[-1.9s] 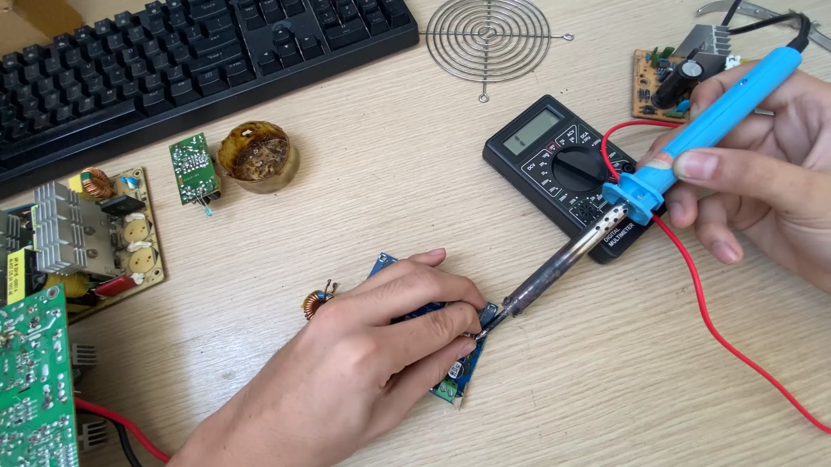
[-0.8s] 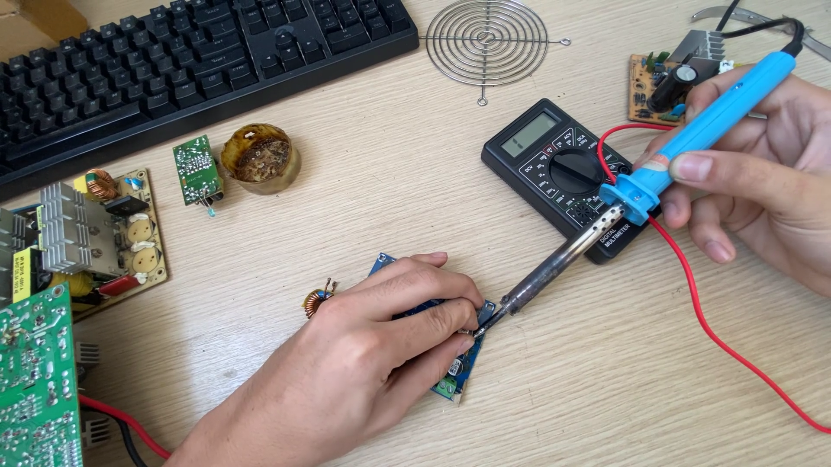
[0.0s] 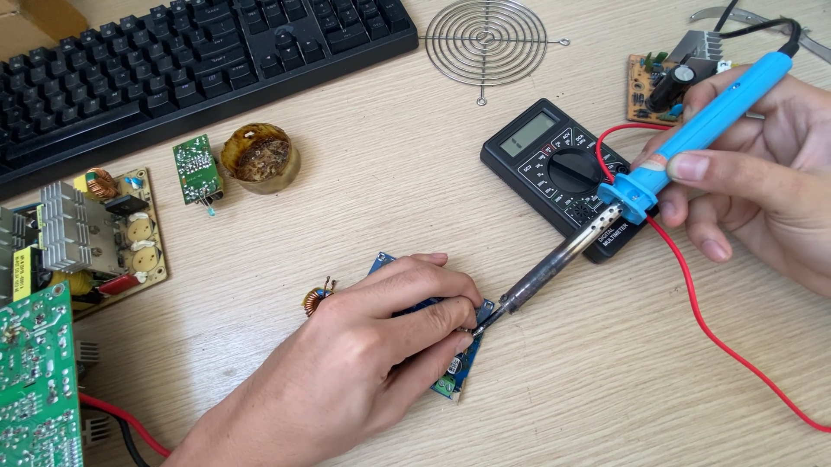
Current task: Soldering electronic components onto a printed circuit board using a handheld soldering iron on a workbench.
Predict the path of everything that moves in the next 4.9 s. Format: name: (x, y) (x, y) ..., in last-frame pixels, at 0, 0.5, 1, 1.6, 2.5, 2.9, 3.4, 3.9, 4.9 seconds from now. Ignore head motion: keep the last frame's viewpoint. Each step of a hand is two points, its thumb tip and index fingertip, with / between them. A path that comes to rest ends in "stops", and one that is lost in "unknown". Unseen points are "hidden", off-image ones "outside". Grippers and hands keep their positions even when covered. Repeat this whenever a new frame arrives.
blue-handled soldering iron: (622, 204) (620, 205) (620, 205) (626, 203) (634, 203) (635, 204) (646, 207) (689, 256) (675, 256)
left hand: (471, 342)/(480, 325) (474, 331)/(483, 303) (457, 315)/(478, 304) (456, 317)/(480, 306) (446, 323)/(484, 300) (440, 313)/(465, 292) (432, 313)/(445, 282) (435, 307)/(445, 274) (433, 306)/(443, 271)
right hand: (676, 166)/(687, 117) (674, 166)/(682, 120) (674, 165)/(681, 116) (682, 160)/(690, 121) (694, 158)/(702, 104) (697, 163)/(711, 109) (721, 167)/(740, 104) (742, 196)/(729, 186) (761, 214)/(753, 188)

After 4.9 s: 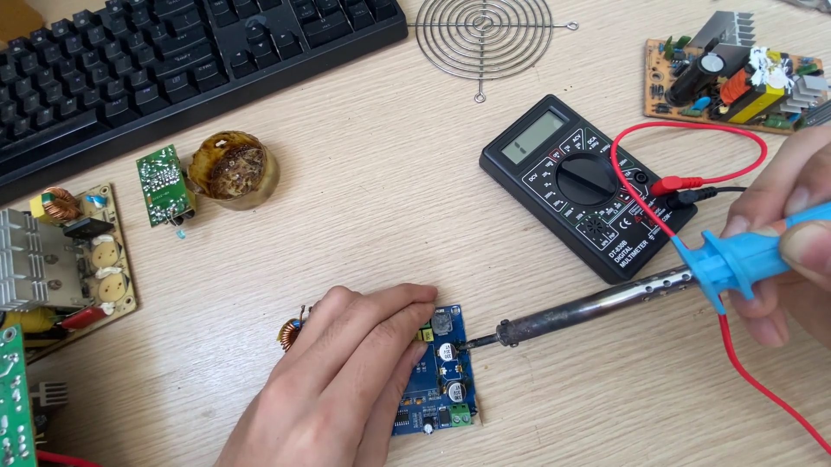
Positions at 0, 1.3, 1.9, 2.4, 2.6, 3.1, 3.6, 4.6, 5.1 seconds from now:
blue-handled soldering iron: (695, 274) (700, 287) (705, 291) (692, 278) (694, 271) (695, 269) (694, 275) (695, 268) (691, 264)
blue circuit board: (412, 372) (404, 369) (401, 382) (399, 384) stops
left hand: (428, 347)/(438, 304) (416, 429)/(369, 307) (330, 387)/(359, 326) (379, 454)/(354, 330) stops
right hand: (797, 232)/(786, 199) (719, 337)/(694, 241) (727, 331)/(682, 239) (722, 314)/(666, 234) (728, 303)/(667, 224) (724, 305)/(667, 225) (724, 305)/(667, 228) (723, 279)/(663, 228) (718, 277)/(660, 226)

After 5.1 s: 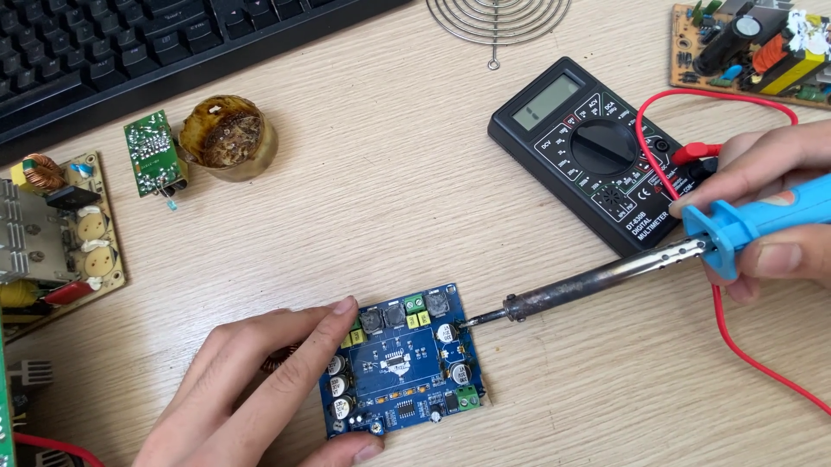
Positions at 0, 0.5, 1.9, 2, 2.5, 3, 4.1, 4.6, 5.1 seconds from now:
blue-handled soldering iron: (708, 244) (708, 246) (707, 245) (707, 249) (706, 244) (707, 247) (710, 255) (685, 234) (702, 240)
right hand: (737, 257)/(676, 204) (738, 261)/(683, 209) (737, 258)/(682, 207) (741, 261)/(685, 211) (740, 260)/(682, 206) (743, 262)/(682, 209) (739, 284)/(683, 211) (717, 222)/(673, 208) (744, 214)/(680, 210)

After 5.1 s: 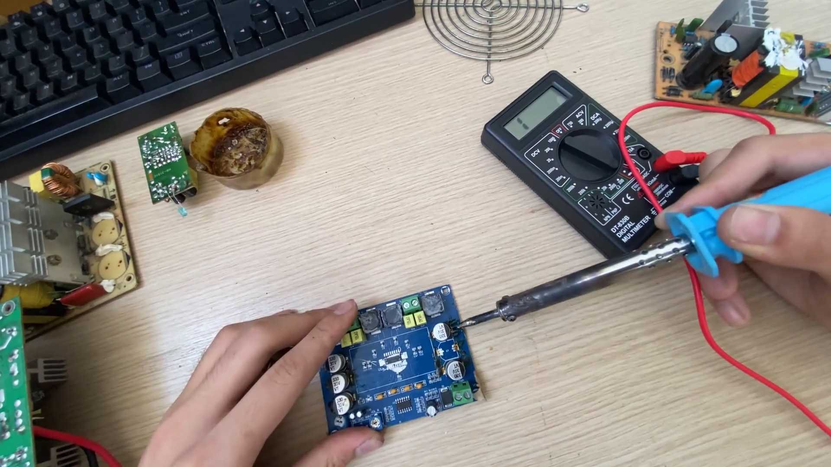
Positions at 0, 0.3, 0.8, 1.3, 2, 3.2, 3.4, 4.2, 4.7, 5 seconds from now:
blue-handled soldering iron: (689, 244) (686, 249) (684, 247) (684, 245) (685, 259) (679, 260) stops
blue circuit board: (396, 359) (396, 360) (396, 360) (396, 361) (421, 399) stops
left hand: (380, 430)/(350, 311) (378, 432)/(350, 312) (380, 435)/(351, 312) (378, 432)/(349, 312) (448, 428)/(451, 355) (475, 434)/(466, 362) (479, 431)/(466, 364) (485, 429)/(465, 361) (488, 441)/(451, 342) (484, 449)/(451, 344)
right hand: (727, 218)/(669, 215) (725, 225)/(665, 220) (722, 228)/(665, 218) (723, 225)/(665, 217) (718, 238)/(662, 242) (710, 238)/(654, 240) (712, 240)/(656, 241) (709, 243)/(655, 240) (703, 250)/(656, 237) (702, 250)/(654, 234)

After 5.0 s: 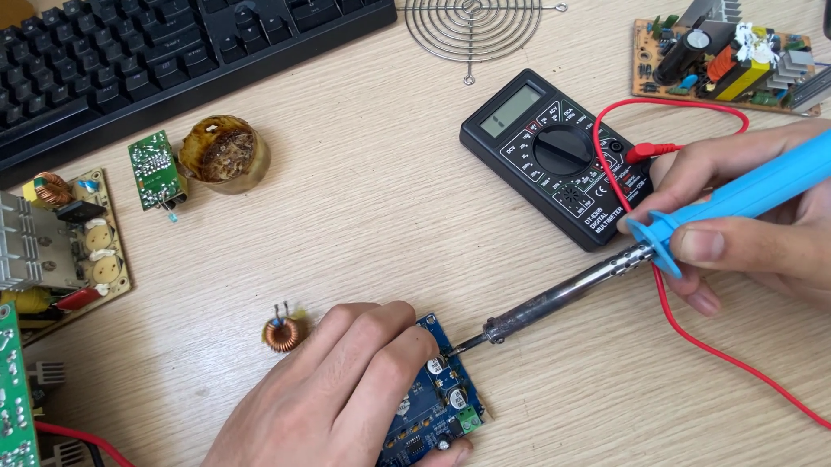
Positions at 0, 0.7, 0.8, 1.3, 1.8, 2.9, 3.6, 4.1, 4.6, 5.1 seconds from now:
blue-handled soldering iron: (652, 249) (661, 267) (663, 269) (672, 281) (664, 278) (663, 275) (695, 303) (679, 305) (671, 293) (663, 292)
blue circuit board: (404, 393) (377, 390) (377, 390) (377, 391) (376, 392) (369, 386) (368, 378) stops
left hand: (469, 440)/(437, 339) (363, 377)/(379, 328) (356, 386)/(378, 328) (401, 449)/(377, 325) (415, 457)/(376, 325) (383, 441)/(296, 316) (324, 350)/(298, 382) stops
right hand: (676, 240)/(634, 226) (694, 262)/(633, 233) (697, 262)/(635, 233) (701, 283)/(650, 241) (688, 266)/(645, 257) (693, 273)/(641, 249) (669, 253)/(725, 271) (692, 305)/(654, 270) (685, 276)/(650, 263) (693, 286)/(643, 264)

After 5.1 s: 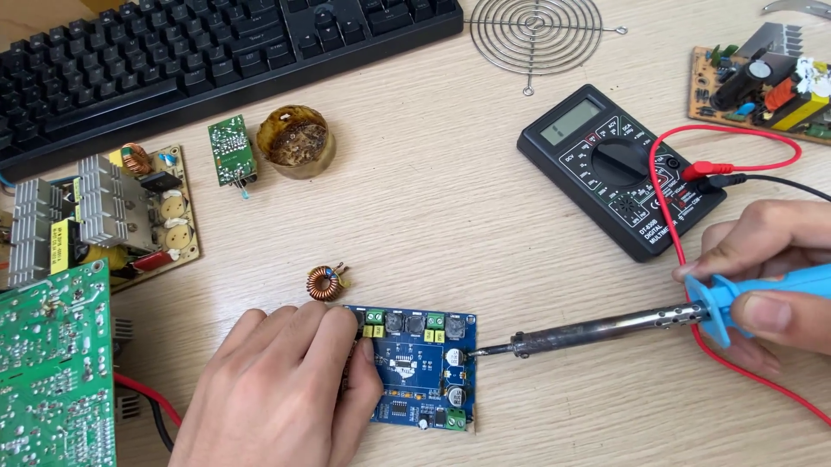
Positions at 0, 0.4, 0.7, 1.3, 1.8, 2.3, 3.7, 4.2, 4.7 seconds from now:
blue-handled soldering iron: (706, 311) (714, 311) (711, 313) (712, 320) (711, 302) (712, 297) (713, 304) (704, 291) (700, 289)
right hand: (740, 307)/(687, 283) (743, 302)/(691, 278) (751, 312)/(688, 280) (745, 321)/(692, 282) (740, 285)/(693, 287) (750, 279)/(690, 265) (750, 290)/(693, 273) (736, 288)/(679, 255) (736, 290)/(678, 252)

